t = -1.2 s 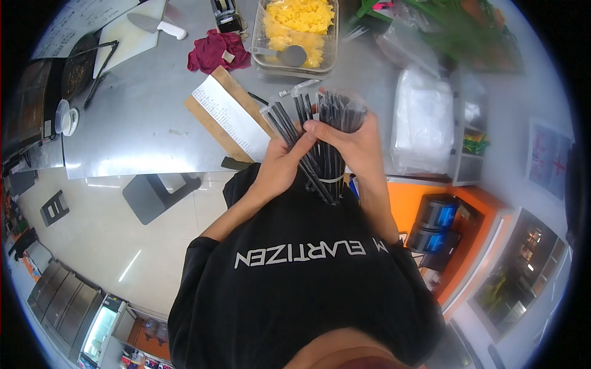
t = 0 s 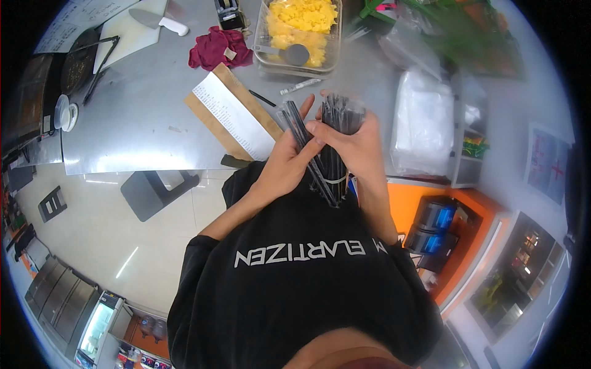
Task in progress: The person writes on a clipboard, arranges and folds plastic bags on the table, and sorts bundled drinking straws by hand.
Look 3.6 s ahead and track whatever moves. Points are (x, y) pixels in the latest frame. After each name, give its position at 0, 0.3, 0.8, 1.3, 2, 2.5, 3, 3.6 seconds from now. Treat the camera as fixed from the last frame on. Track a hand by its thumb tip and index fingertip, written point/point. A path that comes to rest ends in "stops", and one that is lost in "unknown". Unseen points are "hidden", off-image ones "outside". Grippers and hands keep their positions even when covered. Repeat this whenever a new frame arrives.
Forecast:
bundle of wrapped black straws: (332, 148) (334, 148) (334, 149) (335, 150) (338, 149) (353, 137) (381, 144) (473, 173)
left hand: (323, 137)/(312, 102) (328, 148)/(300, 96) (331, 155)/(307, 106) (334, 156)/(313, 101) (350, 185)/(334, 116) (354, 176)/(353, 167) (383, 165)/(378, 135) (390, 149)/(388, 125)
right hand: (313, 126)/(325, 100) (311, 133)/(320, 104) (313, 131)/(321, 102) (318, 131)/(322, 106) (320, 124)/(325, 97) (355, 107)/(359, 80) (388, 125)/(394, 111) (481, 165)/(474, 166)

